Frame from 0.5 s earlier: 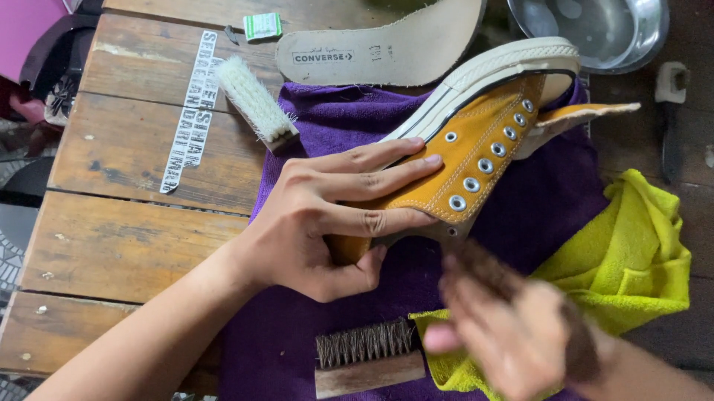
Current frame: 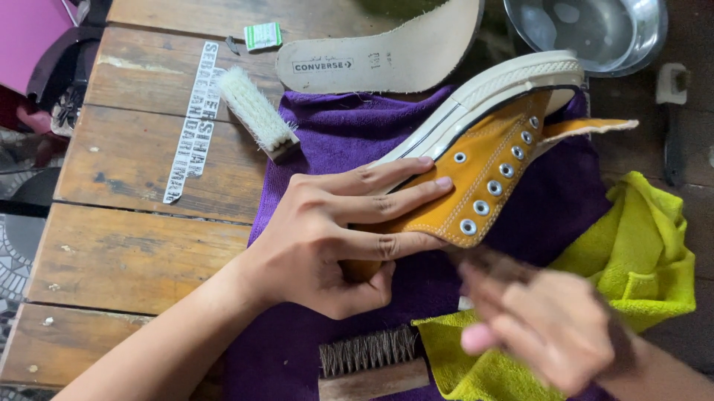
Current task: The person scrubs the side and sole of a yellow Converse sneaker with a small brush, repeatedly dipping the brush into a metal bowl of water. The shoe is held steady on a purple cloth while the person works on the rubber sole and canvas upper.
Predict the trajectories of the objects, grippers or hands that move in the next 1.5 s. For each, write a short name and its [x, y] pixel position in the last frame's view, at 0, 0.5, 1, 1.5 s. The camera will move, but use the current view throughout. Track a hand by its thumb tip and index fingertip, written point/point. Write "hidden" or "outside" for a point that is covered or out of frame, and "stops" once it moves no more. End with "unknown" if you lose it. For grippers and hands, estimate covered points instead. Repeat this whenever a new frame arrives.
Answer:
small thin wooden-handled brush: [457, 262] [425, 277] [432, 269] [438, 261]
left hand: [384, 250]/[450, 243] [379, 247]/[450, 241] [378, 243]/[445, 227] [377, 243]/[448, 232]
right hand: [448, 359]/[467, 309] [421, 391]/[442, 320] [440, 318]/[459, 269] [439, 366]/[453, 301]

